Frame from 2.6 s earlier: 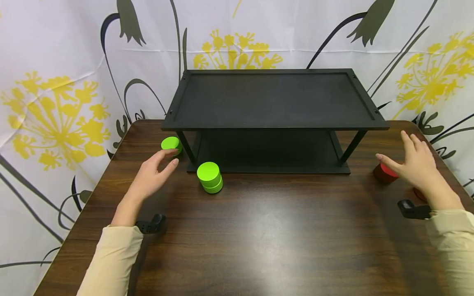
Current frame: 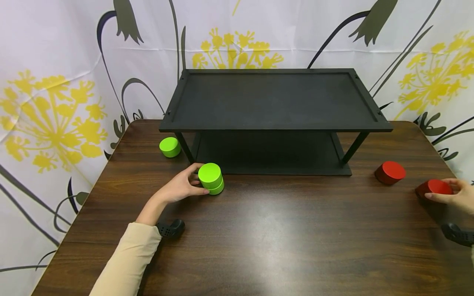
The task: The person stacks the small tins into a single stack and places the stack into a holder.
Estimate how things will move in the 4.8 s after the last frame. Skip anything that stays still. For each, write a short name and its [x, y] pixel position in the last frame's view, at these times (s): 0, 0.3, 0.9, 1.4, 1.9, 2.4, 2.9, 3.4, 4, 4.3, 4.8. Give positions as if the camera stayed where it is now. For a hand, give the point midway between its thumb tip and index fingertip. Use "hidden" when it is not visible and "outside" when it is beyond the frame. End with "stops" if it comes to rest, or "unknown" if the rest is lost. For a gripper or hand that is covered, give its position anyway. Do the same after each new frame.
stacked pair of green tins: [211, 179] [212, 179] [216, 179] [221, 179] [228, 180] [235, 182] [241, 183] [247, 184] [257, 187] [262, 187] [269, 188]
round red tin: hidden [440, 183] [435, 164] [420, 149] [405, 143] [401, 147] [376, 153] [346, 159] [323, 162] [314, 164] [298, 169]
left hand: [200, 178] [202, 178] [205, 179] [210, 179] [218, 180] [224, 181] [229, 182] [236, 184] [245, 186] [250, 187] [256, 187]

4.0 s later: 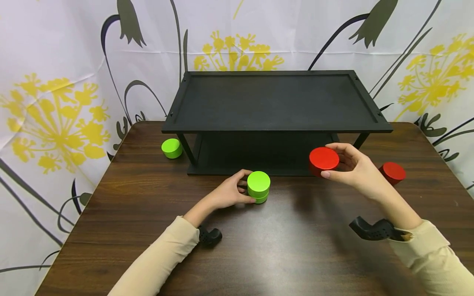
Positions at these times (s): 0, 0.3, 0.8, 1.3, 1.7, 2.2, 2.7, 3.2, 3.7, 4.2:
stacked pair of green tins: [258, 187] [263, 188] [270, 189] [274, 190] [274, 192] [274, 195] stops
round red tin: [324, 162] [314, 164] [299, 169] [287, 174] [282, 176] [279, 177] stops
left hand: [246, 186] [251, 187] [257, 188] [261, 188] stops
right hand: [313, 160] [303, 162] [289, 168] [278, 173] [274, 175] [270, 176] [270, 176] [271, 176] [284, 164] [317, 158]

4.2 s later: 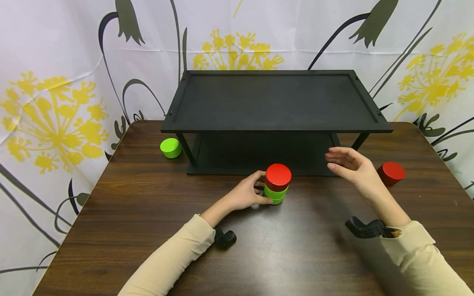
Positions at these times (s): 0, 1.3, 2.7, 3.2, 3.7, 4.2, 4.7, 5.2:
round red tin: [391, 173] [391, 173] [391, 173] [390, 173] [390, 174] [391, 172] [388, 166] [376, 162]
right hand: [318, 158] [391, 156] [383, 168] [382, 170] [381, 171] [379, 169] [377, 165] [366, 161]

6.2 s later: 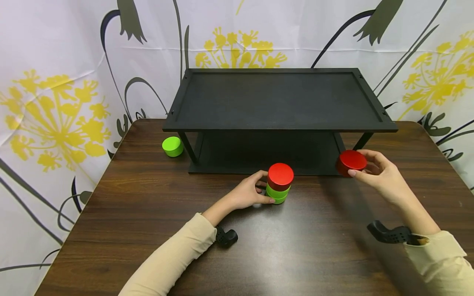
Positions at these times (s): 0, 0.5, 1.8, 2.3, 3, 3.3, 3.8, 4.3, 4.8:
round red tin: [351, 164] [334, 163] [295, 166] [287, 167] [284, 168] stops
left hand: [264, 186] [264, 186] [264, 187] [265, 187] [265, 187] [265, 187] [264, 187] [263, 186] [248, 177]
right hand: [342, 161] [324, 162] [286, 164] [278, 166] [276, 165] [277, 166] [277, 171] stops

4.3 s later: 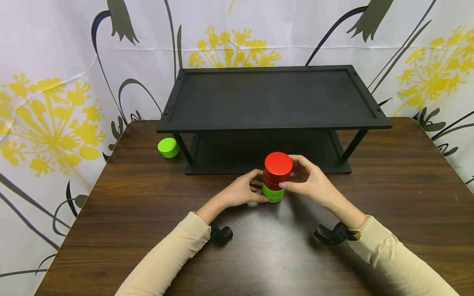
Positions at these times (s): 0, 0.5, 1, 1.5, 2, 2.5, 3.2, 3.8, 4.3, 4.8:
round green tin: [168, 148] [168, 148] [168, 148] [168, 148] [168, 148] [168, 148] [168, 147] [168, 148] [161, 148] [142, 136]
left hand: [259, 186] [244, 177] [211, 169] [174, 161] [158, 153] [155, 147] [157, 146] [157, 147] [150, 147] [133, 135]

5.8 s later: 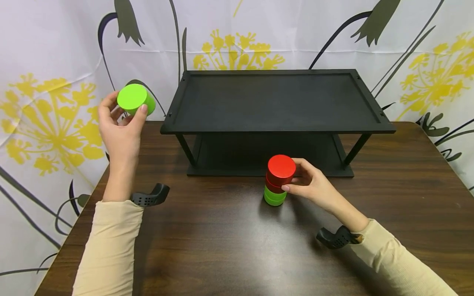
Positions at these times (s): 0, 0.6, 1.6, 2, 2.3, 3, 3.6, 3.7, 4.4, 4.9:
round green tin: [136, 100] [174, 99] [252, 138] [271, 155] [277, 157] [282, 158] stops
left hand: [128, 101] [163, 98] [241, 138] [260, 153] [266, 156] [270, 156] [272, 155] [272, 155] [263, 149] [256, 161]

